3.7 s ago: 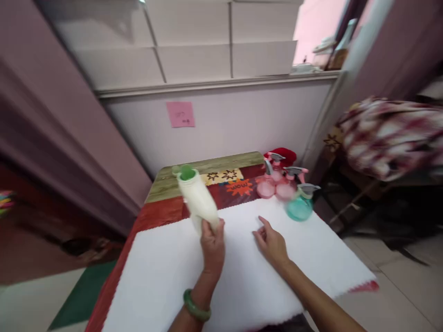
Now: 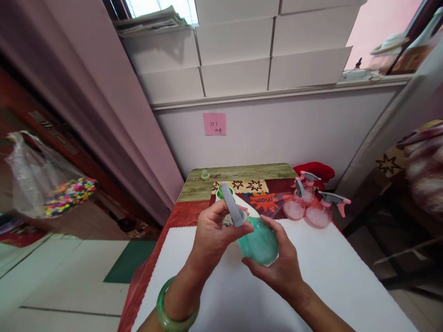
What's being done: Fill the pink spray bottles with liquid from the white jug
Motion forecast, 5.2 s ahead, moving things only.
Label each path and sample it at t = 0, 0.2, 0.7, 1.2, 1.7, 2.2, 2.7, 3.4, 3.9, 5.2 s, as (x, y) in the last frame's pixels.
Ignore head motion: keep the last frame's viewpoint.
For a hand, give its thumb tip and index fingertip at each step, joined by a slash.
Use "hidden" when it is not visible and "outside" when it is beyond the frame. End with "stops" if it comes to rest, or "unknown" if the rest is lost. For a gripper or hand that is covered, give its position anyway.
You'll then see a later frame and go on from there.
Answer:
green spray bottle: (259, 242) (259, 238) (269, 230) (257, 196) (251, 192) (248, 191) (242, 189) (234, 186) (230, 186) (242, 188)
grey and green spray head: (233, 206) (223, 191) (132, 182) (135, 219) (144, 224) (149, 224) (150, 224) (151, 224) (152, 223) (156, 220)
left hand: (253, 225)/(245, 211) (237, 206)/(235, 196) (137, 191)/(148, 180) (134, 227)/(141, 211) (144, 231)/(153, 216) (149, 230)/(159, 217) (151, 230)/(161, 217) (152, 231)/(163, 217) (153, 231)/(164, 216) (157, 225)/(164, 212)
right hand: (246, 256)/(263, 218) (248, 252)/(265, 217) (260, 240)/(272, 210) (257, 209)/(256, 179) (250, 202)/(247, 178) (250, 198)/(242, 179) (251, 193)/(238, 182) (241, 178)/(231, 178) (238, 179)/(225, 180) (251, 186)/(239, 180)

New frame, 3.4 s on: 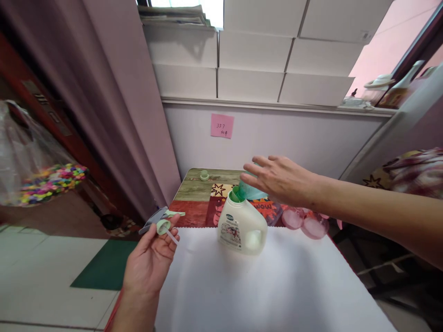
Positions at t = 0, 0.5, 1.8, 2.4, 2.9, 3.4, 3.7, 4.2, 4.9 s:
green spray bottle: (251, 189) (249, 188) (258, 191) (280, 250) (274, 256) (266, 269) (265, 275) (259, 313) outside
grey and green spray head: (160, 221) (161, 220) (166, 216) (186, 187) (227, 198) (226, 214) (219, 224) (213, 255) (212, 283)
left hand: (158, 229)/(169, 215) (159, 229)/(170, 214) (165, 223)/(173, 209) (181, 195)/(192, 187) (233, 206)/(235, 200) (233, 224)/(234, 214) (226, 233)/(232, 227) (219, 266)/(225, 256) (216, 304)/(226, 301)
right hand: (262, 181)/(251, 180) (259, 182)/(245, 182) (270, 190)/(258, 183) (280, 269)/(275, 230) (281, 274)/(268, 231) (285, 322)/(267, 242) (260, 306)/(284, 260) (255, 328)/(280, 320) (272, 300)/(234, 330)

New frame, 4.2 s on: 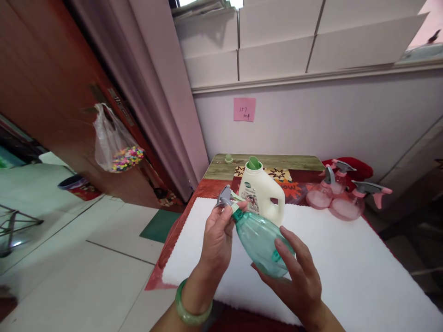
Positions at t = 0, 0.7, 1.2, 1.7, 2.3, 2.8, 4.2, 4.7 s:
green spray bottle: (263, 243) (257, 260) (254, 245) (254, 250) (249, 235) (254, 242) (246, 248) (208, 185)
grey and green spray head: (227, 198) (223, 216) (215, 205) (222, 201) (222, 196) (221, 198) (236, 195) (222, 172)
left hand: (231, 204)/(237, 202) (227, 224)/(235, 224) (220, 215)/(230, 212) (224, 211)/(238, 209) (229, 204)/(235, 200) (223, 208)/(234, 204) (243, 238)/(242, 211) (214, 190)/(211, 176)
right hand: (261, 258)/(277, 243) (278, 243)/(244, 259) (245, 267)/(273, 227) (266, 251)/(246, 250) (242, 253)/(262, 222) (273, 233)/(247, 237) (259, 262)/(245, 233) (261, 253)/(258, 241)

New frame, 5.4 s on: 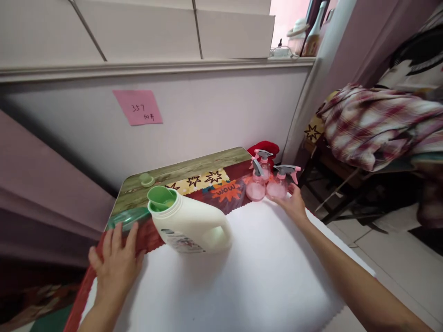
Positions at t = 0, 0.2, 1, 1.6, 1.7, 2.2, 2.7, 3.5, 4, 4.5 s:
pink spray bottle: (278, 189) (276, 189) outside outside (223, 309) (225, 330) (227, 314) (237, 223) (215, 200) (208, 196)
grey and pink spray head: (287, 171) (285, 170) hidden outside outside outside hidden hidden outside outside
left hand: (142, 245)/(138, 225) (141, 279)/(127, 265) unknown
right hand: (272, 195)/(291, 183) (266, 194)/(284, 183) outside outside/(216, 309) outside/(229, 285) (241, 304)/outside outside/(235, 285) (235, 253)/(241, 206) (206, 227)/(217, 181) (198, 222)/(202, 168)

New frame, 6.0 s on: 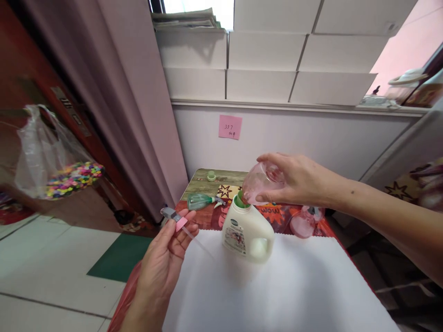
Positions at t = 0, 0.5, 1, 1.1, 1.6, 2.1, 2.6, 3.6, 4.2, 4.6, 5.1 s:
pink spray bottle: (263, 183) (261, 180) (266, 181) (267, 186) (308, 223) (305, 277) (268, 267) (272, 282) (269, 276) (271, 275) (269, 278)
grey and pink spray head: (174, 218) (179, 217) (178, 214) (174, 212) (172, 210) (187, 202) (217, 218) (226, 226) (229, 222) (233, 228) (232, 225)
left hand: (176, 221)/(184, 211) (190, 221)/(192, 212) (191, 217)/(191, 209) (187, 215)/(187, 206) (181, 210)/(186, 205) (192, 203)/(198, 198) (223, 220)/(226, 213) (231, 230)/(234, 223) (233, 228)/(239, 223) (241, 231)/(244, 226) (241, 237)/(246, 229)
right hand: (256, 196)/(256, 166) (254, 192)/(256, 158) (260, 195)/(261, 165) (261, 195)/(262, 165) (310, 233)/(310, 202) (308, 305)/(324, 258) (281, 289)/(277, 249) (259, 294)/(294, 271) (259, 285)/(284, 283) (260, 283)/(286, 280) (259, 312)/(280, 255)

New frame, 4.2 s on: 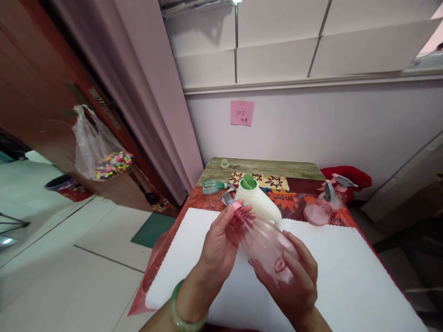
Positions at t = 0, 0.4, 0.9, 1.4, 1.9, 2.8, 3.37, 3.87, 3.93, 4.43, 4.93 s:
pink spray bottle: (268, 249) (270, 249) (267, 251) (259, 265) (249, 247) (263, 256) (257, 259) (257, 263) (255, 261) (241, 268) (227, 259)
grey and pink spray head: (231, 200) (234, 204) (232, 201) (231, 206) (215, 195) (227, 204) (227, 204) (225, 204) (225, 203) (210, 211) (204, 215)
left hand: (234, 205)/(241, 202) (240, 207)/(245, 204) (239, 211)/(245, 206) (239, 220)/(248, 214) (224, 206)/(229, 200) (233, 213)/(244, 209) (233, 217)/(242, 212) (227, 219)/(241, 212) (227, 217)/(238, 211) (211, 224)/(225, 217) (215, 264)/(229, 236)
right hand: (259, 256)/(280, 254) (261, 256)/(283, 252) (255, 275)/(281, 233) (272, 240)/(240, 267) (244, 288)/(262, 229) (246, 279)/(276, 238) (278, 251)/(259, 235) (270, 239)/(232, 276) (266, 237)/(230, 271) (263, 252)/(226, 264) (245, 249)/(222, 265)

